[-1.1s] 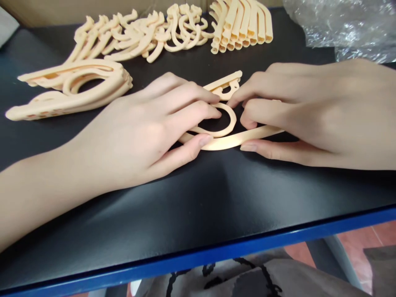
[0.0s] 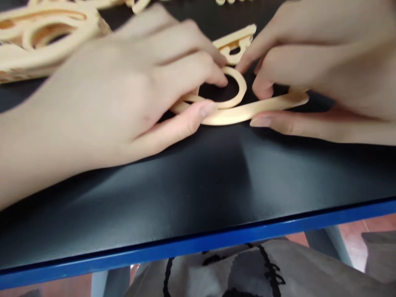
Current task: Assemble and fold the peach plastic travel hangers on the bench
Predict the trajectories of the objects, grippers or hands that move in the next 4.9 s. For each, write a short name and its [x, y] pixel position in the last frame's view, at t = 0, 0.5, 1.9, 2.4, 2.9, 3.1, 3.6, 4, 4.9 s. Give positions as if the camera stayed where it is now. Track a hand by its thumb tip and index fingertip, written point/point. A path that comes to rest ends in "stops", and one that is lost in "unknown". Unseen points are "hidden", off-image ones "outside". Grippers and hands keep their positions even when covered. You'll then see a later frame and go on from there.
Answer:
peach folding travel hanger: [229, 92] [227, 94] [224, 90] [227, 93] [228, 90] [225, 91] [231, 104] [227, 95] [207, 68]
left hand: [205, 113]/[220, 86] [203, 110]/[217, 88] [207, 114]/[219, 90] [207, 112]/[221, 87] [207, 107]/[221, 83] [208, 110]/[227, 86] [220, 145]/[227, 107] [204, 126]/[187, 144] [211, 103]/[191, 132]

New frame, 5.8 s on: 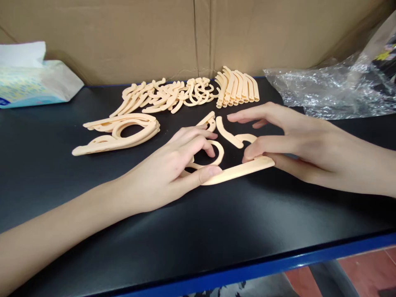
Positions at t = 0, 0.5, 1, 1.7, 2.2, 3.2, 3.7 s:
peach folding travel hanger: [223, 159] [219, 171] [216, 166] [239, 169] [236, 171] [224, 173] [223, 170]
left hand: [221, 170]/[213, 162] [222, 184]/[216, 142] [209, 155]/[215, 142] [216, 172]/[223, 141] [222, 188]/[224, 140] [229, 203]/[242, 144] [229, 204]/[236, 142]
right hand: [264, 152]/[249, 167] [245, 210]/[257, 189] [257, 189]/[253, 199] [245, 170]/[232, 166] [244, 169]/[244, 159] [245, 184]/[260, 180] [243, 169]/[253, 178]

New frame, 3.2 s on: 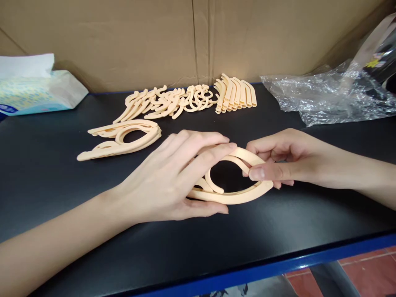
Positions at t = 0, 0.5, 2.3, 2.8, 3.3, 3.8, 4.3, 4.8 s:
peach folding travel hanger: [224, 177] [222, 174] [203, 153] [117, 121] [120, 127] [122, 132] stops
left hand: [230, 206]/[241, 149] [229, 207]/[235, 147] [202, 170]/[211, 124] [132, 129]/[126, 104] [138, 143]/[135, 117] [134, 142]/[135, 118] [136, 146]/[136, 118] unknown
right hand: [244, 187]/[258, 184] [242, 174]/[252, 182] [235, 152]/[238, 158] [233, 152]/[237, 158] [235, 155]/[235, 158] stops

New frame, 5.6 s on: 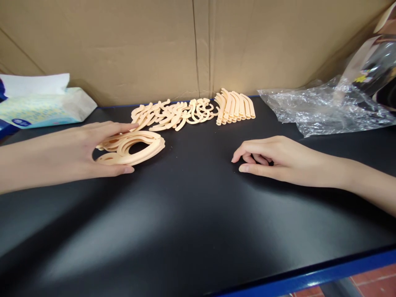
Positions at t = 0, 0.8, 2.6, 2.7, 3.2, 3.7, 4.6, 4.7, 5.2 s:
peach folding travel hanger: [131, 146] [131, 144] [122, 145] stops
pair of curved peach hanger arms: [249, 106] [249, 106] [249, 106] [249, 106] [249, 106] [248, 106] [259, 105] [259, 105] [256, 84]
left hand: [130, 168]/[132, 126] [135, 161]/[134, 124] [131, 141]/[119, 85] [150, 146]/[154, 99] [204, 180]/[215, 152] [210, 177]/[217, 151] [212, 176]/[216, 151] [212, 178]/[216, 152] [211, 176]/[215, 147]
right hand: [238, 169]/[237, 168] [240, 171]/[238, 169] [239, 170]/[237, 168] [238, 170]/[237, 168] [252, 104]/[254, 106] [247, 104]/[248, 104] [259, 105]/[263, 103] [260, 104]/[264, 100] [261, 87]/[265, 80]

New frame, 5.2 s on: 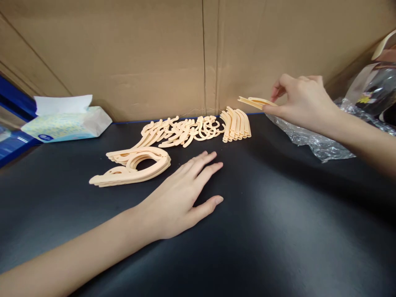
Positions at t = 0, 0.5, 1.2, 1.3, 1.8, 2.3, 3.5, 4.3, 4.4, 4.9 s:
pair of curved peach hanger arms: [261, 104] [223, 177] [220, 180] [220, 179] [222, 180] [226, 182] [238, 206] [240, 212] [239, 216] [239, 216]
peach plastic hanger hook: hidden hidden hidden hidden hidden hidden hidden [209, 167] [206, 167] [215, 187]
peach plastic hanger hook: hidden hidden hidden hidden hidden hidden hidden [213, 162] [212, 164] [221, 167]
left hand: [219, 196]/[223, 165] [216, 185]/[220, 170] [215, 185]/[218, 180] [216, 185]/[218, 180] [217, 186]/[218, 180] [213, 185]/[215, 180] [220, 209]/[217, 205] [227, 207]/[216, 206] [216, 191]/[209, 203] [211, 181]/[216, 186]
right hand: [266, 107]/[270, 100] [229, 178]/[232, 178] [221, 186]/[227, 183] [221, 184]/[228, 182] [225, 182]/[234, 184] [218, 176]/[224, 168] [205, 132]/[210, 136] [225, 177]/[235, 181] [223, 185]/[233, 190] [220, 182]/[231, 190]

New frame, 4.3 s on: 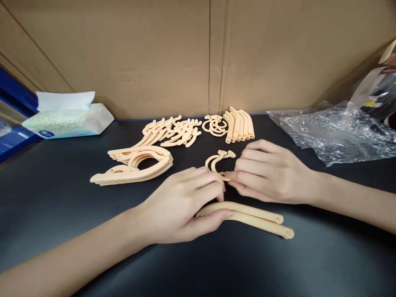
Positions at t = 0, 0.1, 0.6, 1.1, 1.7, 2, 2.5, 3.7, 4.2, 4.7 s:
peach plastic hanger hook: [212, 167] [210, 168] [219, 188] [214, 184] [216, 178] [215, 174] [218, 178] [215, 177] stops
peach plastic hanger hook: [217, 163] [216, 165] [225, 168] [221, 168] [222, 167] [224, 159] [232, 154] [221, 158] [220, 135] [213, 134]
left hand: [231, 210]/[220, 208] [221, 193]/[213, 205] [215, 182]/[219, 188] [208, 173]/[217, 173] [208, 177]/[219, 178] [209, 175]/[219, 171] [212, 179]/[218, 179] [210, 179]/[214, 178] stops
right hand: [229, 179]/[239, 183] [227, 187]/[236, 192] [224, 184]/[235, 192] [222, 188]/[222, 190] [227, 177]/[230, 182] [226, 168]/[227, 171] [239, 147]/[239, 153] [230, 158]/[222, 161] [233, 139]/[224, 148] [221, 133]/[216, 140]

